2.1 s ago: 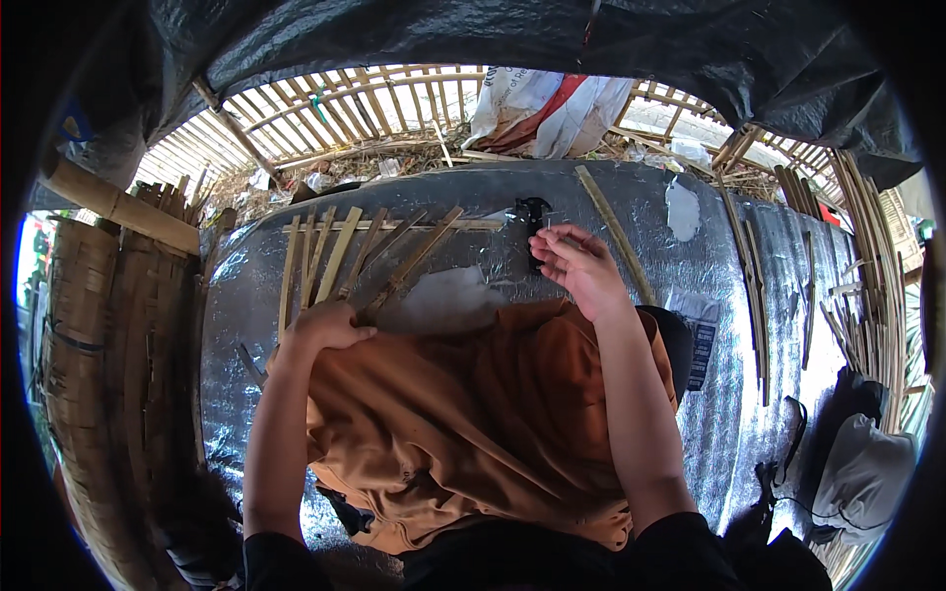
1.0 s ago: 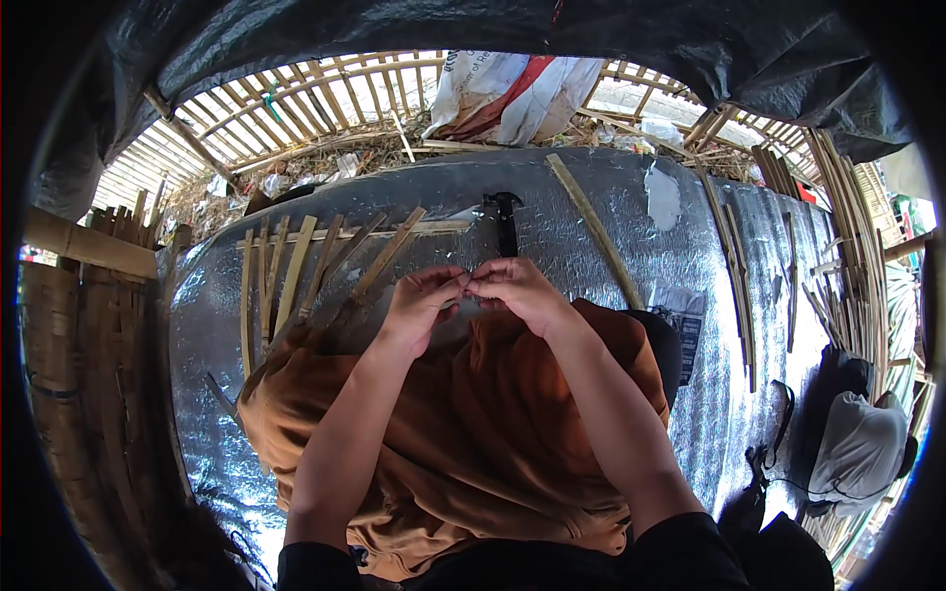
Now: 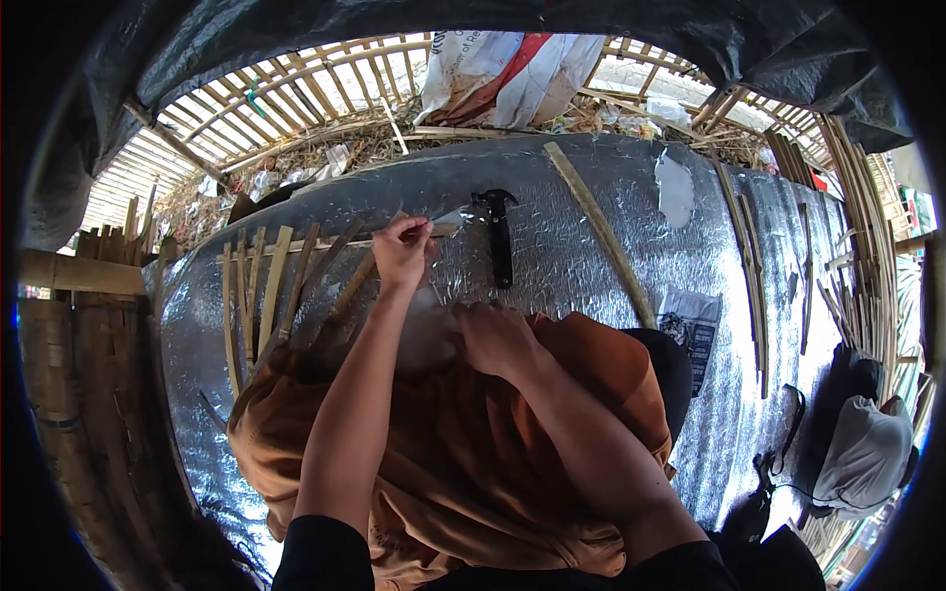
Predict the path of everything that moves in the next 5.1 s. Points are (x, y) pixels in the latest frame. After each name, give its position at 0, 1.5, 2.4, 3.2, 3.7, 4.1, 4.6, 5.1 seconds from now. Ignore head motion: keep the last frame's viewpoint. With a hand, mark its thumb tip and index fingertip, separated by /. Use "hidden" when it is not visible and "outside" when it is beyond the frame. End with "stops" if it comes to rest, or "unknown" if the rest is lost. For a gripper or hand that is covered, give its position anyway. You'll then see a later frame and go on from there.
small black claw hammer: (500, 235) (500, 235) (508, 223) (464, 227) (466, 220) (462, 239) (465, 234) (464, 232)
right hand: (450, 337)/(463, 319) (440, 271)/(464, 247) (498, 243)/(526, 221) (467, 246)/(484, 235) stops

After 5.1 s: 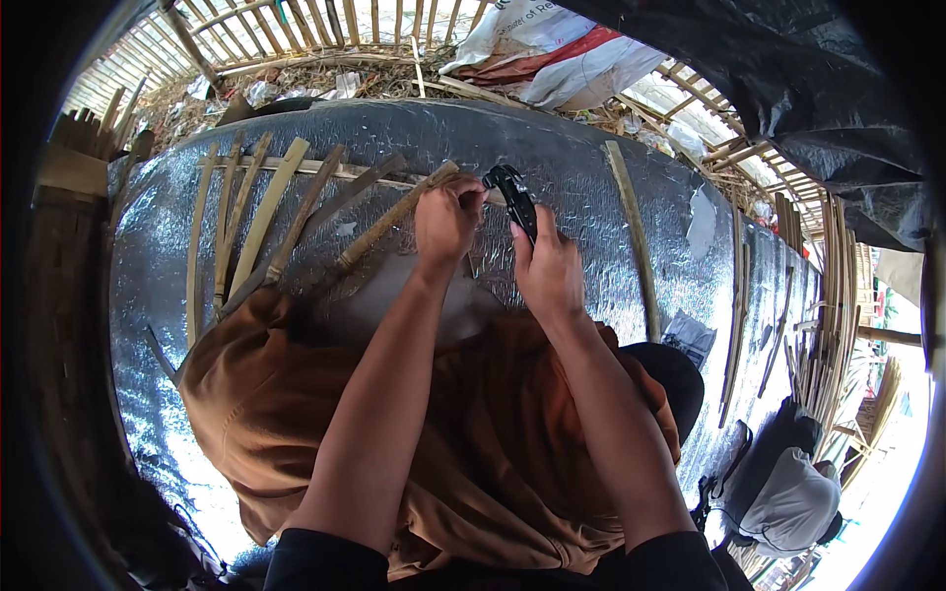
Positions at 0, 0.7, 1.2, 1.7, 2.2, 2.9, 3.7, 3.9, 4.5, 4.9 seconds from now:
small black claw hammer: (519, 202) (516, 205) (511, 206) (513, 208) (512, 209) (514, 207) (516, 203) (517, 205) (555, 190) (522, 194)
right hand: (515, 225)/(536, 210) (516, 228)/(532, 211) (511, 228)/(527, 208) (514, 228)/(532, 205) (514, 230)/(532, 209) (514, 231)/(532, 210) (519, 227)/(537, 201) (521, 230)/(538, 207) (551, 205)/(564, 197) (520, 216)/(535, 198)

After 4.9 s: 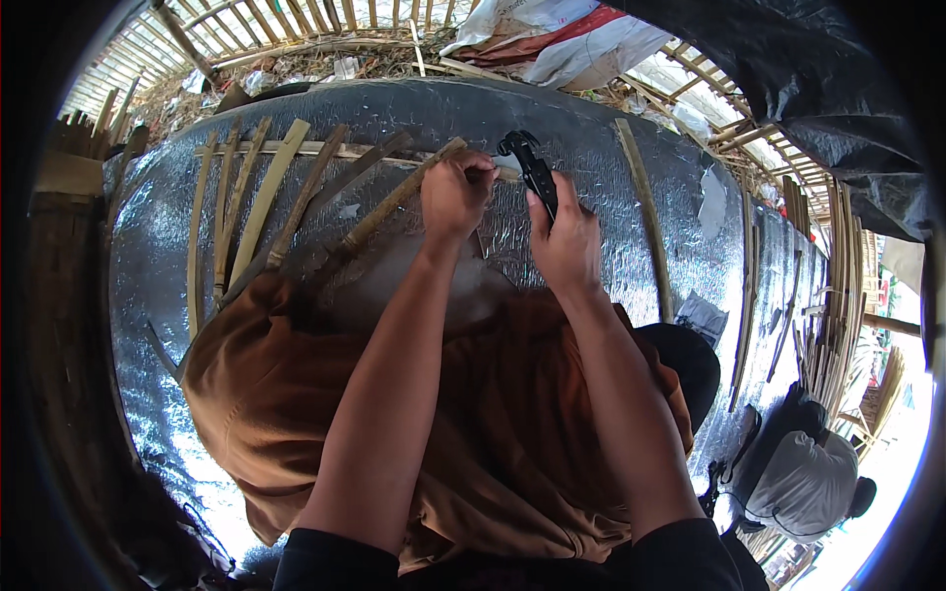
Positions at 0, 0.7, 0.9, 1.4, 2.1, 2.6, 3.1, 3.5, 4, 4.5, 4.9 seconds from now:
small black claw hammer: (537, 171) (530, 191) (527, 192) (532, 190) (533, 189) (541, 183) (540, 182) (529, 189) (583, 172) (570, 173) (566, 173)
right hand: (534, 195)/(549, 177) (528, 215)/(549, 193) (528, 216)/(550, 198) (529, 220)/(549, 196) (530, 214)/(550, 192) (530, 215)/(549, 195) (534, 207)/(556, 181) (528, 217)/(546, 193) (566, 185)/(570, 188) (553, 187)/(558, 196) (550, 185)/(555, 194)

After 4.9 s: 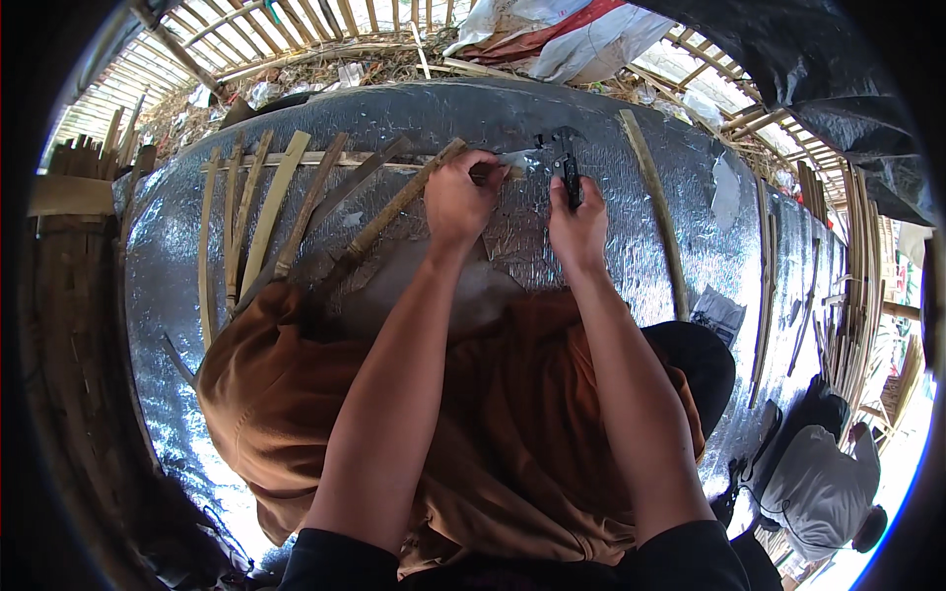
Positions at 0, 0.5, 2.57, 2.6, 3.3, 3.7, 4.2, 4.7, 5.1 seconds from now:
small black claw hammer: (571, 168) (571, 167) (523, 176) (522, 176) (525, 178) (519, 180) (527, 175) (538, 164) (539, 166)
left hand: (502, 168)/(493, 161) (506, 178)/(495, 157) (480, 200)/(461, 152) stops
right hand: (554, 181)/(561, 190) (554, 181)/(563, 187) (523, 203)/(542, 176) (523, 203)/(542, 176) (525, 207)/(544, 180) (524, 208)/(544, 180) (519, 209)/(539, 180) (527, 199)/(550, 174) (524, 202)/(551, 175)

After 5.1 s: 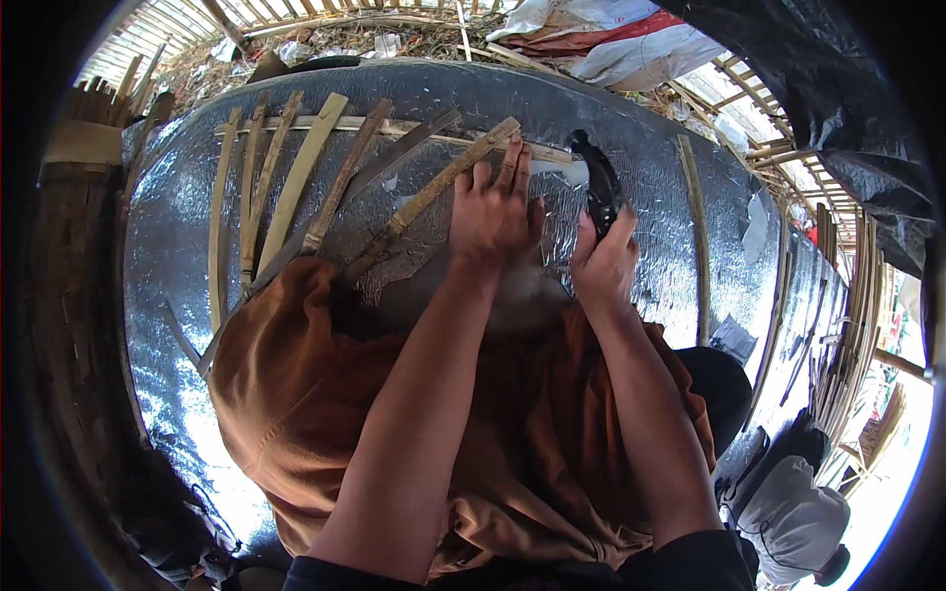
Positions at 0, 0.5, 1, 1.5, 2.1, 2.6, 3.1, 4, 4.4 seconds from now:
small black claw hammer: (602, 180) (587, 178) (583, 185) (616, 169) (616, 172) (611, 168) (608, 169) (598, 174) (615, 178)
left hand: (533, 200)/(519, 145) (532, 203)/(519, 148) (532, 205)/(518, 151) (539, 174)/(533, 140) (540, 169)/(540, 158) (539, 167)/(537, 160) (538, 168)/(533, 160) (540, 169)/(537, 154) (525, 193)/(531, 176)
right hand: (581, 213)/(611, 191) (575, 213)/(600, 191) (579, 211)/(597, 193) (604, 186)/(616, 183) (606, 184)/(615, 182) (600, 184)/(607, 183) (597, 185)/(604, 184) (588, 196)/(603, 189) (602, 189)/(617, 190)

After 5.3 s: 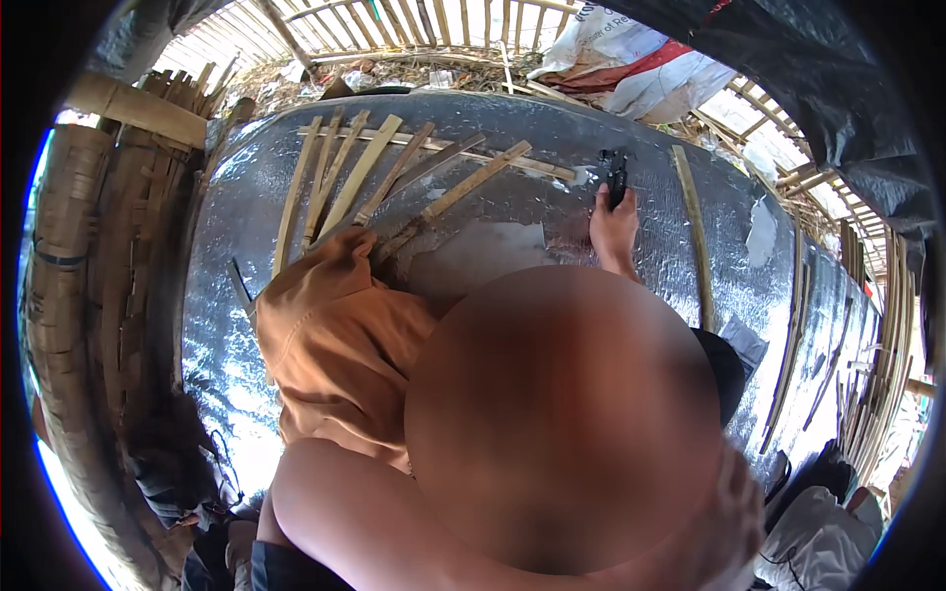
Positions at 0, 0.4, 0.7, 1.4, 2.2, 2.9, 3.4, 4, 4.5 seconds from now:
small black claw hammer: (616, 179) (609, 179) (611, 181) (586, 189) (579, 191) (578, 195) (588, 187) (578, 196) (580, 193)
left hand: (638, 533)/(656, 498) (542, 208)/(533, 175) (554, 223)/(529, 175) (563, 224)/(526, 168) stops
right hand: (602, 186)/(616, 189) (597, 191)/(614, 191) (598, 193)/(616, 193) (577, 218)/(599, 195) stops

